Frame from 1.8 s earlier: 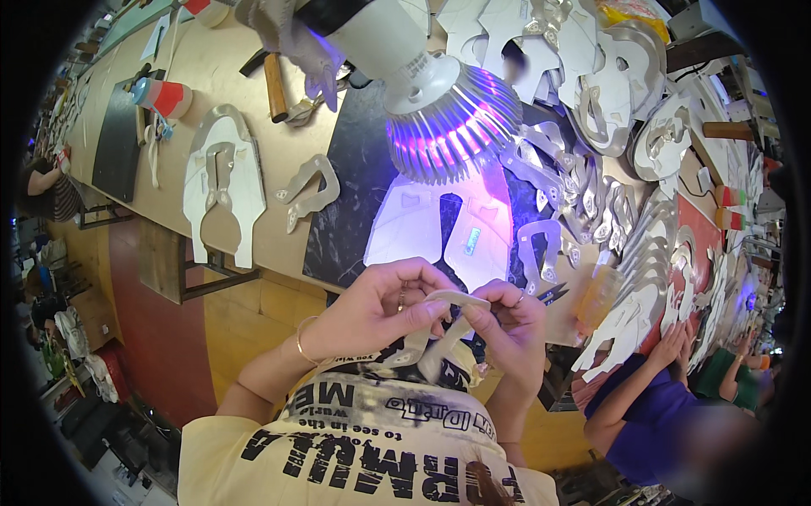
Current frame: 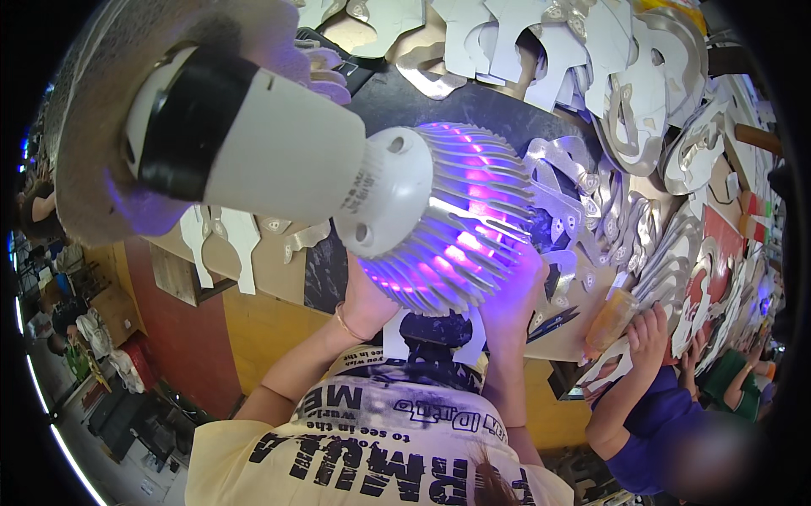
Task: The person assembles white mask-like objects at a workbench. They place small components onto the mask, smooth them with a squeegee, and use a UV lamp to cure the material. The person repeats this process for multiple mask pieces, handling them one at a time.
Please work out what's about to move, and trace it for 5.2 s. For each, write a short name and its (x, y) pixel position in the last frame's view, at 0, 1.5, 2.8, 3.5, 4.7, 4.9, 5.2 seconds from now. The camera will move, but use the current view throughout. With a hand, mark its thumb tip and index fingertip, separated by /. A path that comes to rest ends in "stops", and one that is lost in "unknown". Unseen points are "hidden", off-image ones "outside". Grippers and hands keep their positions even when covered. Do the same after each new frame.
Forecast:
white shoe upper panel: (433, 297) (453, 282) (435, 272) (413, 277) (412, 265) stops
grey U-shaped eyelet overlay: hidden (454, 256) (440, 283) (438, 288) (452, 273) (445, 278) (447, 270)
left hand: (397, 250)/(401, 219) (433, 244)/(426, 205) (426, 266)/(430, 237) (424, 283)/(423, 256) (441, 293)/(447, 270) (429, 289)/(433, 264) (426, 287)/(432, 266)
right hand: (480, 232)/(482, 237) (501, 246)/(512, 221) (470, 273)/(463, 242) (466, 269)/(457, 232) (466, 265)/(460, 242) (468, 263)/(458, 243) (466, 274)/(439, 246)

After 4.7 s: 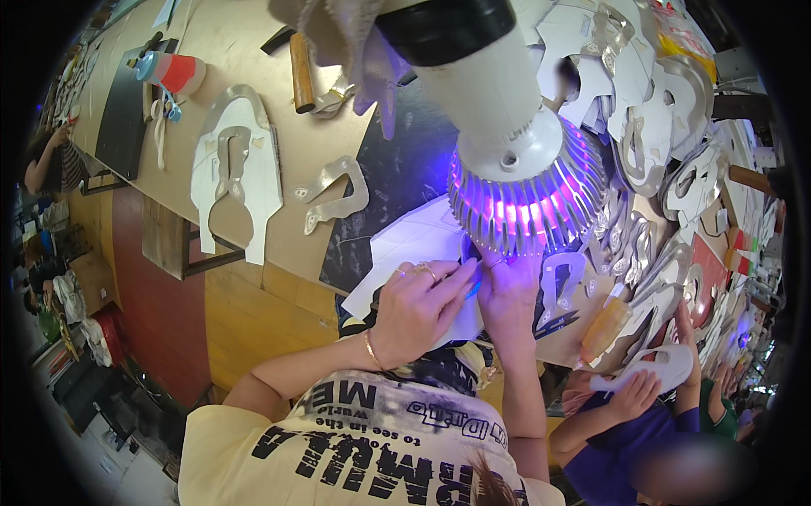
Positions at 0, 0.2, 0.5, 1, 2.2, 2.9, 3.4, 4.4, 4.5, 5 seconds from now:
grey U-shaped eyelet overlay: (473, 268) (465, 273) (465, 265) (464, 259) (460, 255) (462, 253) (463, 251) (463, 258) stops
left hand: (461, 286)/(472, 263) (450, 281)/(456, 257) (446, 280)/(454, 259) (434, 294)/(439, 274) (408, 311)/(422, 288) (413, 306)/(423, 281) (410, 305)/(420, 280) (406, 297)/(420, 270) (401, 292)/(414, 265) (409, 233)/(415, 201)
right hand: (484, 264)/(482, 240) (487, 261)/(481, 241) (482, 273)/(462, 241) (480, 271)/(461, 240) (474, 291)/(447, 266) (471, 292)/(448, 266) (454, 304)/(442, 275) (457, 278)/(454, 241) (461, 273)/(457, 239) (471, 278)/(457, 251)

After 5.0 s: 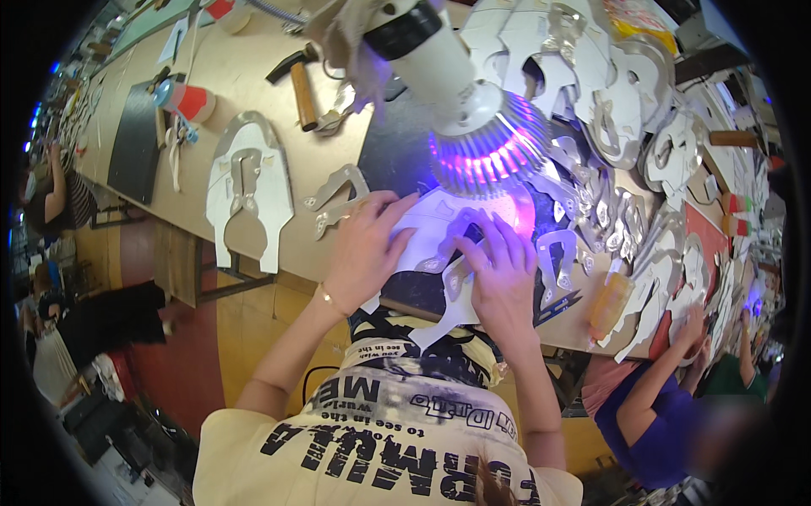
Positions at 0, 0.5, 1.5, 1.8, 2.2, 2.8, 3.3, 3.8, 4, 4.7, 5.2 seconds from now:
white shoe upper panel: (444, 243) (444, 243) (454, 241) (461, 240) (497, 206) (469, 232) (462, 229) stops
grey U-shaped eyelet overlay: (456, 243) (456, 243) (451, 257) (465, 248) (517, 204) hidden hidden hidden hidden hidden hidden
left hand: (409, 230)/(412, 200) (418, 228)/(418, 195) (446, 211)/(452, 176) (498, 188)/(506, 161) (420, 190)/(409, 152) (438, 262)/(444, 231) (436, 263)/(441, 238) (433, 261)/(440, 223) (433, 261)/(440, 223) (430, 260)/(438, 223) (428, 259)/(433, 227)
right hand: (471, 267)/(455, 243) (455, 288)/(424, 261) (463, 268)/(457, 227) (504, 270)/(514, 237) (588, 262)/(602, 239) (463, 220)/(473, 202) (462, 254)/(459, 226) (450, 233)/(458, 216) (450, 235)/(458, 216) (461, 235)/(475, 220) (469, 235)/(482, 222)

